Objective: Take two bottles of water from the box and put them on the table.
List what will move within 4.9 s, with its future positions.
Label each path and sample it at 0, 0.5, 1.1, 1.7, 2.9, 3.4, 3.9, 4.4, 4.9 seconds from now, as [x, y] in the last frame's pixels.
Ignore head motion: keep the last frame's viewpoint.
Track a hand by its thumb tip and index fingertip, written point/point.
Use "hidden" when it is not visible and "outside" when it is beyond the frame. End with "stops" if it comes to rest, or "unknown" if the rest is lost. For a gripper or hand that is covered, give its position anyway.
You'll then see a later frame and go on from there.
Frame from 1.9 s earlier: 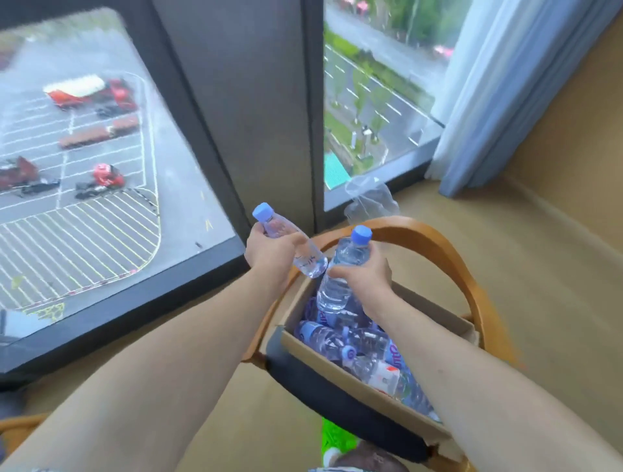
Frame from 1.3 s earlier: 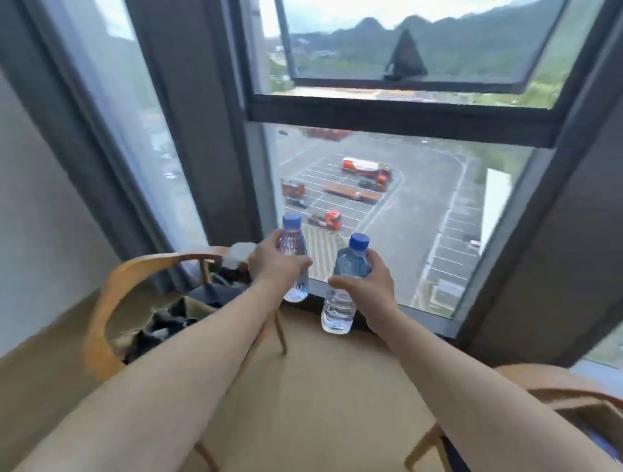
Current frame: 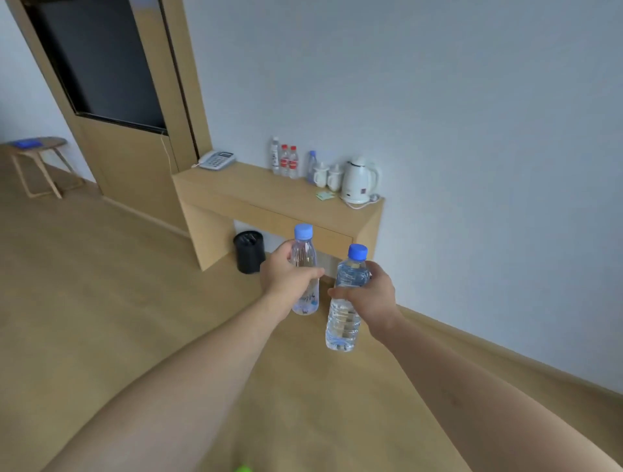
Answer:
tapered water bottle with light blue cap: [305, 271] [254, 189] [251, 169] [240, 153] [252, 155] [251, 156] [257, 157] [279, 164] [300, 171]
ribbed water bottle with dark blue cap: [348, 298] [287, 210] [274, 178] [260, 162] [266, 157] stops
left hand: [324, 270]/[308, 249] [262, 182]/[252, 173] [257, 160]/[251, 154] [243, 145]/[239, 141] [253, 147]/[250, 142] [252, 147]/[250, 144] [256, 149]/[255, 144] [278, 156]/[280, 152] [282, 161]/[284, 158]
right hand: [331, 293]/[349, 268] [269, 199]/[288, 187] [260, 164]/[273, 160] [248, 152]/[259, 148] [263, 148]/[266, 140] [263, 147]/[268, 139] [267, 150]/[272, 147] [273, 146]/[279, 148] [298, 157]/[300, 156]

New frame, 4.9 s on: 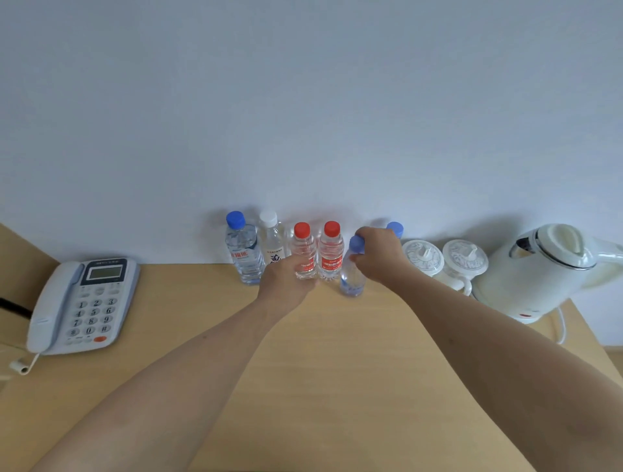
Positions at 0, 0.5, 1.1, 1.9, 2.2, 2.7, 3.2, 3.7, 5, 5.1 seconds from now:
tapered water bottle with light blue cap: [354, 269] [356, 255] [355, 253] [357, 254] [356, 264] stops
left hand: [319, 281]/[309, 260] [309, 277]/[304, 264] [309, 277]/[303, 264] [314, 273]/[308, 257] [332, 274]/[333, 258] [606, 434]/[608, 385] unknown
right hand: [358, 254]/[360, 246] [354, 238]/[364, 236] [357, 236]/[363, 232] [362, 237]/[370, 224] [382, 268]/[395, 246] outside unknown

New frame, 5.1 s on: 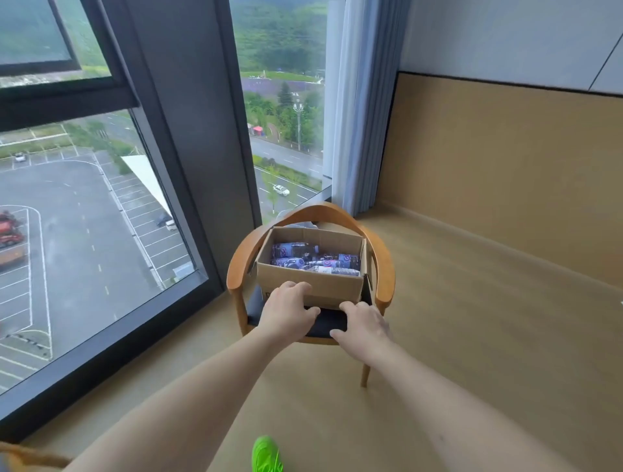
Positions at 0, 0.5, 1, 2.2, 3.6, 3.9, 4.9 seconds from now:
Ganten water bottle with purple cap: hidden hidden [293, 253] [279, 234] hidden hidden hidden
water bottle with white cap and red label: [332, 271] [332, 271] [327, 271] [308, 243] outside hidden hidden
left hand: [319, 304]/[312, 286] [294, 237]/[292, 226] [295, 257]/[297, 250] [286, 235]/[277, 228] unknown
right hand: [330, 325]/[339, 307] [313, 256]/[322, 249] [324, 263]/[322, 261] [303, 239]/[308, 233] outside unknown

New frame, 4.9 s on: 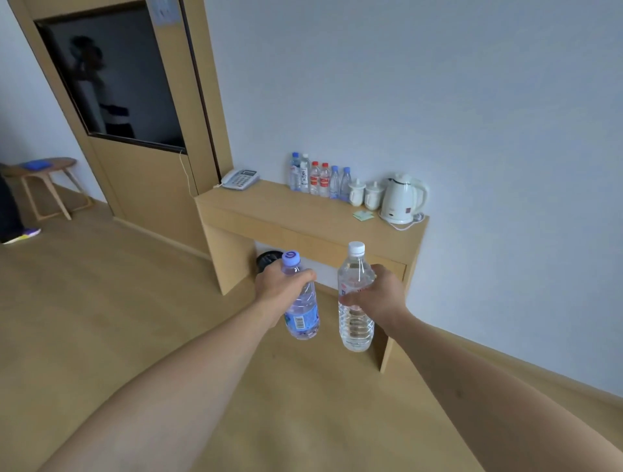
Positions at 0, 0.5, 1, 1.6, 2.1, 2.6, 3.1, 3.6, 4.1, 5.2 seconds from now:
Ganten water bottle with purple cap: [299, 297] [250, 226] [240, 182] [240, 166] [258, 164] [263, 163] [268, 160] stops
water bottle with white cap and red label: [356, 297] [284, 218] [267, 174] [255, 162] [269, 155] [277, 162] [281, 164] [283, 163] [284, 165] [282, 160]
left hand: [314, 272]/[306, 274] [260, 212]/[256, 214] [247, 173]/[244, 176] [250, 167]/[248, 167] [268, 166]/[265, 166] [274, 166]/[270, 167] [275, 163]/[274, 165] [280, 161]/[275, 167] [279, 163]/[275, 161] [277, 160]/[277, 160]
right hand: [338, 301]/[359, 275] [280, 227]/[296, 216] [263, 186]/[277, 178] [259, 177]/[273, 173] [273, 170]/[285, 168] [276, 182]/[285, 184] [279, 181]/[287, 187] [284, 182]/[287, 186] [285, 182]/[289, 189] [284, 177]/[292, 183]

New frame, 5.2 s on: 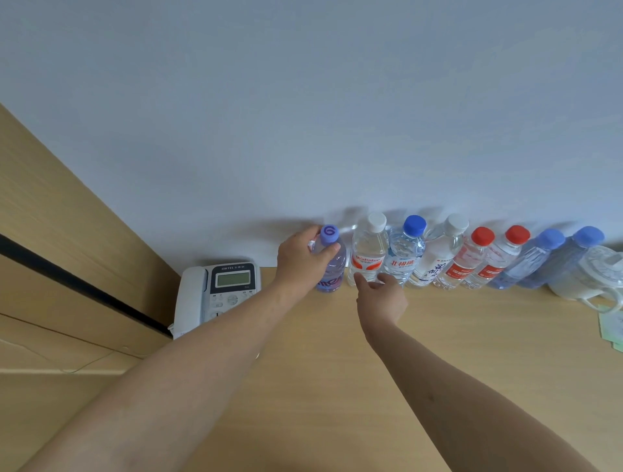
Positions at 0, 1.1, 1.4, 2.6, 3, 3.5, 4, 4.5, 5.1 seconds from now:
Ganten water bottle with purple cap: [330, 260] [331, 265] [331, 263] [374, 370] hidden hidden hidden hidden hidden
water bottle with white cap and red label: [368, 251] [364, 258] [365, 255] [420, 361] hidden hidden hidden hidden hidden
left hand: [336, 243]/[330, 235] [342, 251]/[335, 232] [342, 251]/[333, 232] outside unknown
right hand: [360, 272]/[378, 274] [361, 234]/[379, 234] [360, 235]/[379, 233] outside unknown

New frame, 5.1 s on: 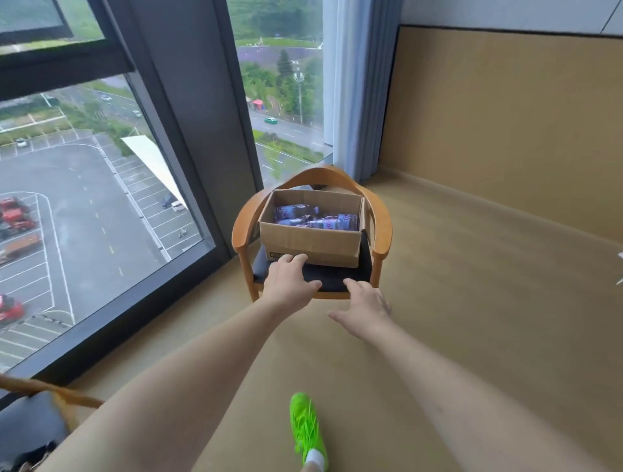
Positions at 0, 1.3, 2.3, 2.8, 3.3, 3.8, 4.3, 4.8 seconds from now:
Ganten water bottle with purple cap: [296, 211] [296, 213] [295, 216] [294, 214] [294, 207] [241, 171] [82, 245] outside
Ganten water bottle with purple cap: [326, 224] [318, 207] [324, 208] [323, 206] [320, 195] [275, 164] [147, 212] outside
left hand: [319, 278]/[303, 253] [298, 214]/[294, 206] [306, 216]/[309, 209] [299, 216]/[306, 206] [298, 206]/[299, 199] [252, 166]/[240, 164] [102, 225]/[65, 226] outside
right hand: [326, 308]/[345, 278] [313, 233]/[311, 222] [316, 234]/[315, 225] [320, 231]/[320, 225] [317, 221]/[318, 214] [266, 177]/[270, 173] [127, 229]/[122, 213] outside

